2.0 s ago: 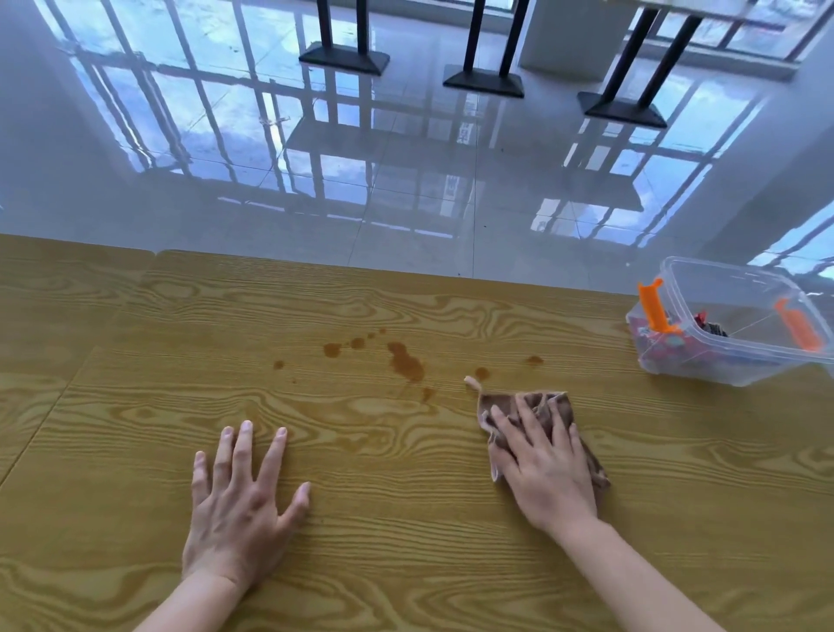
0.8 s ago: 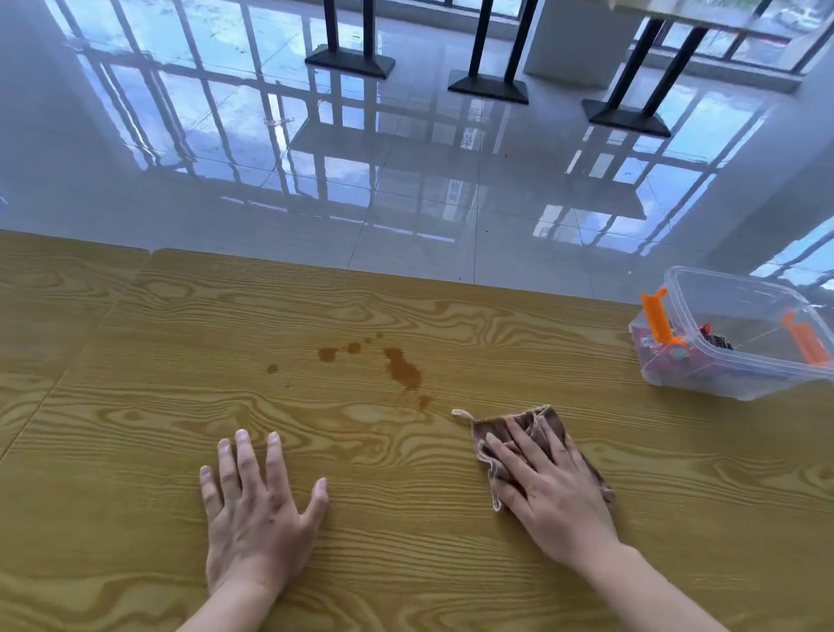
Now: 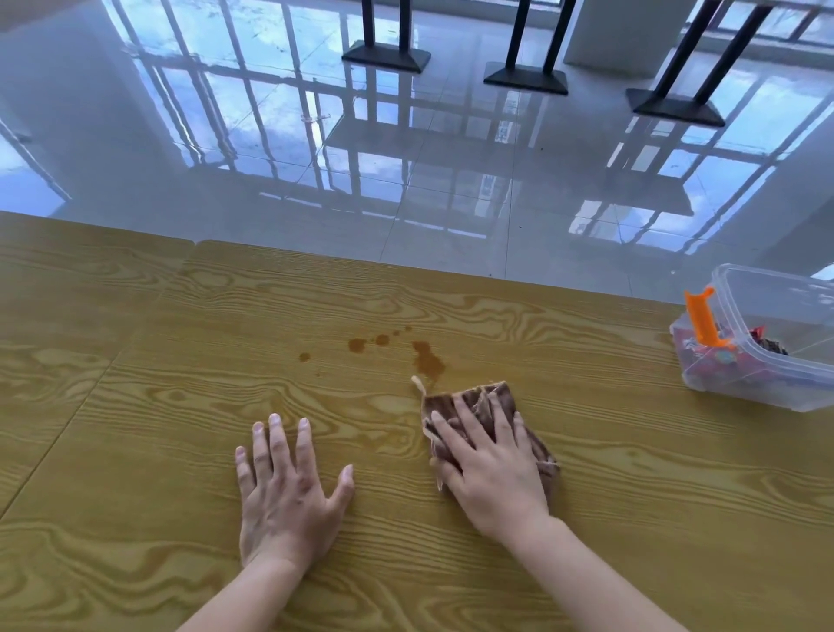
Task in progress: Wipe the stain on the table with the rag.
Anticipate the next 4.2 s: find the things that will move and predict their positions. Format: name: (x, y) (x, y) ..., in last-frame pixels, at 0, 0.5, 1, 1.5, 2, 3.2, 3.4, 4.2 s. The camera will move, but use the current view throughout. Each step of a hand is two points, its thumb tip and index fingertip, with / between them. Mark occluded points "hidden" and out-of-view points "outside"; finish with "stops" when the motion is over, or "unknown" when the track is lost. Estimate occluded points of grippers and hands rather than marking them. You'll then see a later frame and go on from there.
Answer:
brown cloth rag: (483, 438) (468, 439) (456, 429) (429, 414) (439, 384) (414, 436) (439, 363) (389, 395)
left hand: (348, 466)/(301, 420) (347, 467)/(301, 422) (347, 469)/(302, 426) (347, 470)/(303, 427) (342, 469)/(301, 428) (244, 443)/(220, 392) (244, 443)/(219, 390) (244, 444)/(223, 396)
right hand: (435, 458)/(436, 412) (421, 466)/(415, 422) (410, 453)/(402, 413) (385, 435)/(378, 399) (394, 401)/(390, 368) (368, 472)/(366, 425) (391, 358)/(406, 328) (341, 417)/(345, 380)

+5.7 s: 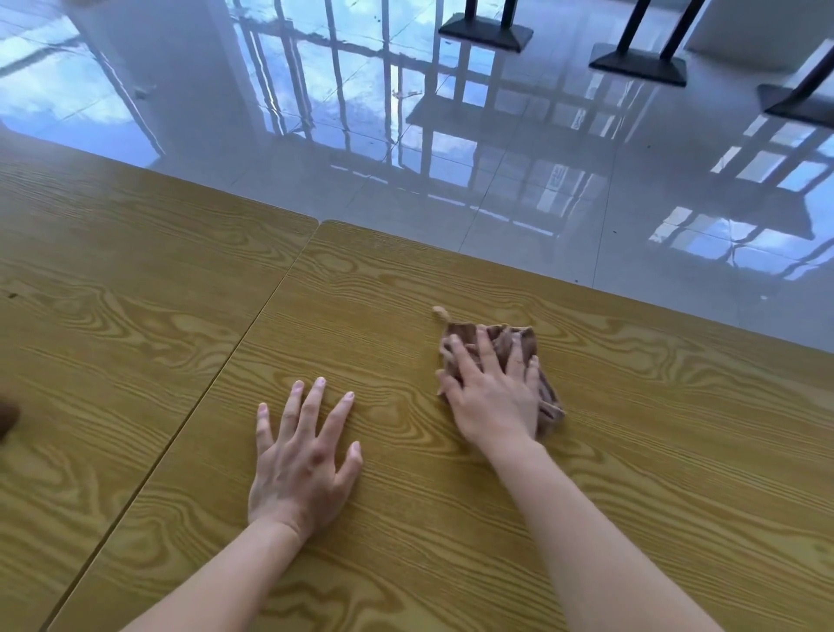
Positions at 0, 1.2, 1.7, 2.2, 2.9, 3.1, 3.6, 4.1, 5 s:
brown cloth rag: (496, 373) (557, 552) (754, 505) outside (600, 384) (493, 351) (367, 400) (346, 376) (339, 285)
left hand: (355, 444)/(348, 396) (427, 522)/(424, 459) (469, 540)/(464, 475) (469, 542)/(465, 476) (375, 491)/(386, 442) (356, 475)/(364, 430) (364, 444)/(360, 369) (346, 416)/(348, 370) (325, 306)/(342, 276)
right hand: (443, 369)/(454, 334) (491, 561)/(494, 503) (686, 468)/(702, 438) (792, 566)/(798, 518) (545, 359)/(565, 336) (444, 340)/(456, 311) (382, 433)/(395, 365) (384, 413)/(381, 368) (372, 302)/(365, 274)

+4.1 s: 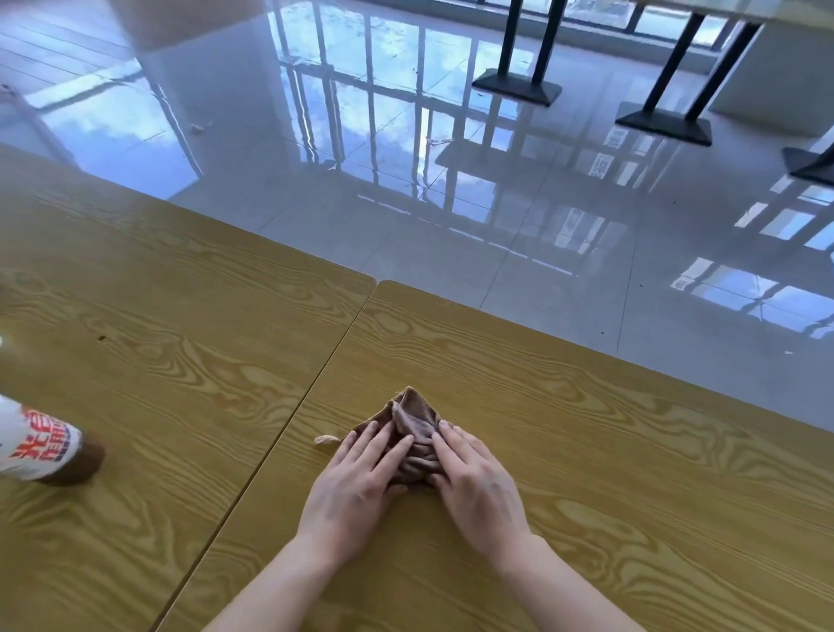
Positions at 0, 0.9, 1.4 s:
brown cloth rag: (405, 442) (397, 348) (406, 349)
left hand: (406, 483)/(407, 436) (383, 367)/(400, 339) (398, 378)/(392, 337)
right hand: (440, 481)/(438, 435) (428, 366)/(422, 338) (434, 381)/(441, 343)

